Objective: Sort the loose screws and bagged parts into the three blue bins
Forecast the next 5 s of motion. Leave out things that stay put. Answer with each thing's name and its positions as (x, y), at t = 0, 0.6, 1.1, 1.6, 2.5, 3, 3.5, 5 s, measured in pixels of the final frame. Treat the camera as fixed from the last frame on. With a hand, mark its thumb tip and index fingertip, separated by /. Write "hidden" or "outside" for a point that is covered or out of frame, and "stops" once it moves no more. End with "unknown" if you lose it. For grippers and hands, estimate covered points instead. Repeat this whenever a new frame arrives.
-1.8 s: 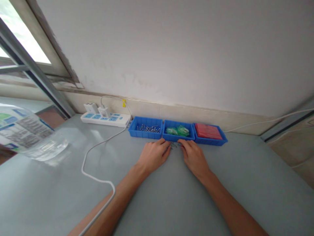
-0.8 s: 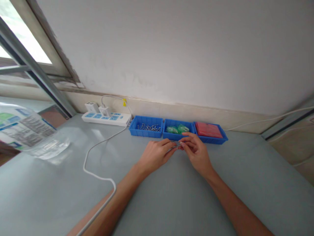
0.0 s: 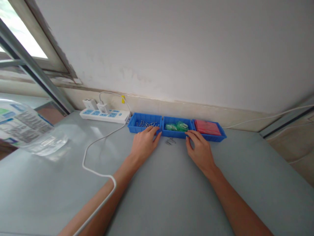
left hand: (160, 133)/(159, 129) (158, 133)/(159, 129) (166, 139)/(167, 137) (169, 143)/(172, 136) (162, 134)/(163, 133) (169, 142)/(172, 135) unknown
right hand: (188, 138)/(183, 133) (176, 146)/(172, 144) (180, 144)/(178, 145) (178, 142)/(174, 144) (180, 144)/(179, 146) (179, 142)/(179, 144) (175, 147)/(175, 148) (178, 145)/(177, 145)

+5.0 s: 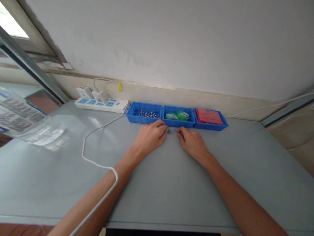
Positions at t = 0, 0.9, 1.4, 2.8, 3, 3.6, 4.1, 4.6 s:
small metal screw: (176, 131) (157, 113) hidden hidden hidden hidden hidden hidden
small metal screw: hidden hidden (171, 132) (174, 130) (173, 129) (153, 115) hidden hidden
small metal screw: hidden hidden hidden hidden hidden hidden (170, 131) (180, 126)
left hand: (167, 130)/(168, 130) (157, 117)/(157, 118) (162, 123)/(162, 123) (173, 133)/(173, 131) (172, 133)/(172, 133) (152, 117)/(151, 116) (162, 126)/(164, 125) (170, 133)/(173, 126)
right hand: (178, 134)/(177, 134) (175, 132)/(174, 129) (173, 133)/(172, 134) (175, 128)/(177, 127) (173, 129)/(174, 126) (172, 135)/(169, 133) (171, 131)/(170, 133) (179, 126)/(179, 124)

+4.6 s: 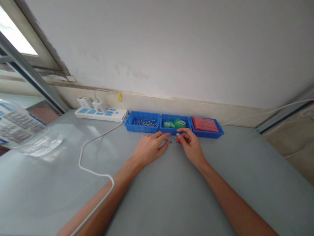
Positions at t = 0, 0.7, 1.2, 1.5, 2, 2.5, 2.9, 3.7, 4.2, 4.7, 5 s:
small metal screw: (177, 134) (151, 124) hidden hidden hidden hidden hidden hidden hidden hidden hidden
small metal screw: hidden hidden (169, 141) (170, 141) (171, 140) (152, 123) hidden hidden hidden hidden hidden
small metal screw: hidden hidden hidden hidden hidden (168, 140) (170, 140) (176, 138) (173, 140) (154, 125) hidden
left hand: (168, 142)/(171, 135) (151, 126)/(151, 123) (164, 135)/(164, 134) (165, 137)/(165, 135) (167, 141)/(171, 135) (151, 125)/(153, 122) (162, 133)/(165, 132) (168, 141)/(173, 135) (171, 143)/(170, 143) (152, 126)/(152, 125) (160, 133)/(161, 134)
right hand: (177, 134)/(177, 132) (173, 140)/(170, 140) (171, 143)/(170, 144) (173, 141)/(171, 143) (173, 139)/(173, 141) (171, 142)/(169, 140) (172, 140)/(171, 143) (176, 139)/(181, 135) (174, 139)/(178, 137) (177, 137)/(174, 135) (184, 140)/(178, 136)

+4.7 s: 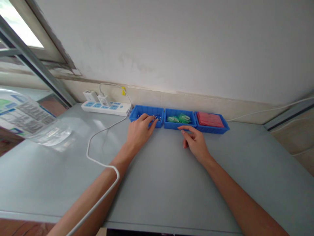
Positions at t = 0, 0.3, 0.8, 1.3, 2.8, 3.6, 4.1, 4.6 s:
blue plastic bin: (147, 114) (147, 114) (147, 114) (147, 114) (147, 114) (146, 117) (150, 139) (175, 141)
pile of metal screws: (154, 117) (154, 117) (154, 117) (154, 117) (154, 117) (153, 120) (163, 130) (176, 142)
left hand: (156, 120)/(155, 119) (164, 127)/(165, 128) (172, 137)/(173, 135) (170, 135)/(171, 133) (169, 136)/(170, 137) (159, 129)/(156, 124) (174, 153)/(165, 152) (182, 147)/(178, 125)
right hand: (181, 131)/(178, 130) (188, 135)/(182, 130) (188, 129)/(189, 136) (184, 131)/(188, 143) (182, 135)/(185, 144) (181, 135)/(186, 145) (180, 136)/(184, 141) (191, 141)/(185, 129)

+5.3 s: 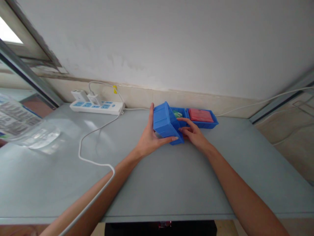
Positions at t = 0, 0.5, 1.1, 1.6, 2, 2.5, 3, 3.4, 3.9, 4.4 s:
blue plastic bin: (168, 123) (173, 125) (176, 126) (161, 123) (146, 114) (148, 115) (140, 108) (128, 112) (135, 114) (138, 112)
blue plastic bin: (180, 114) (180, 114) (180, 114) (180, 114) (180, 114) (180, 114) (180, 114) (180, 114) (169, 116) (171, 113)
bunch of green parts bags: (178, 115) (178, 115) (178, 115) (178, 115) (178, 115) (178, 115) (178, 115) (178, 115) (165, 115) (170, 112)
left hand: (177, 139)/(150, 104) (180, 142)/(165, 108) (179, 142)/(172, 111) (163, 130)/(155, 105) (144, 110)/(145, 106) (144, 110)/(144, 104) (139, 110)/(122, 94) (138, 120)/(143, 111) (145, 123)/(151, 120) (158, 130)/(156, 112)
right hand: (178, 130)/(176, 121) (174, 131)/(171, 127) (172, 135)/(169, 129) (175, 129)/(171, 129) (163, 146)/(160, 134) (167, 143)/(164, 138) (155, 125)/(157, 121) (143, 120)/(142, 117) (171, 124)/(171, 122) (175, 123)/(175, 122)

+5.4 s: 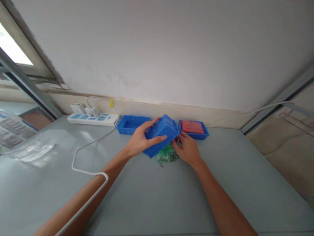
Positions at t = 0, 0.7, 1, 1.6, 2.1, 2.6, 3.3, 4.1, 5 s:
blue plastic bin: (161, 136) (148, 125) (162, 120) (163, 121) (165, 121) (165, 126) stops
blue plastic bin: (193, 130) (193, 130) (193, 130) (193, 130) (193, 130) (193, 130) (195, 130) (199, 131) (181, 125)
bunch of green parts bags: (166, 153) (155, 159) stops
stack of red bags: (192, 127) (192, 127) (192, 127) (192, 127) (192, 127) (192, 127) (191, 127) (197, 127) (173, 144)
left hand: (166, 137)/(160, 118) (156, 127)/(137, 108) (151, 126)/(149, 118) (148, 134)/(149, 121) (147, 132)/(150, 122) (146, 133)/(150, 123) (154, 134)/(157, 129) (176, 138)/(180, 131) (148, 142)/(159, 129)
right hand: (172, 139)/(175, 143) (166, 143)/(166, 130) (172, 131)/(171, 130) (174, 128)/(172, 129) (175, 126)/(173, 126) (174, 134)/(170, 131) (179, 132)/(177, 123) (212, 129)/(211, 130) (183, 123)/(179, 112)

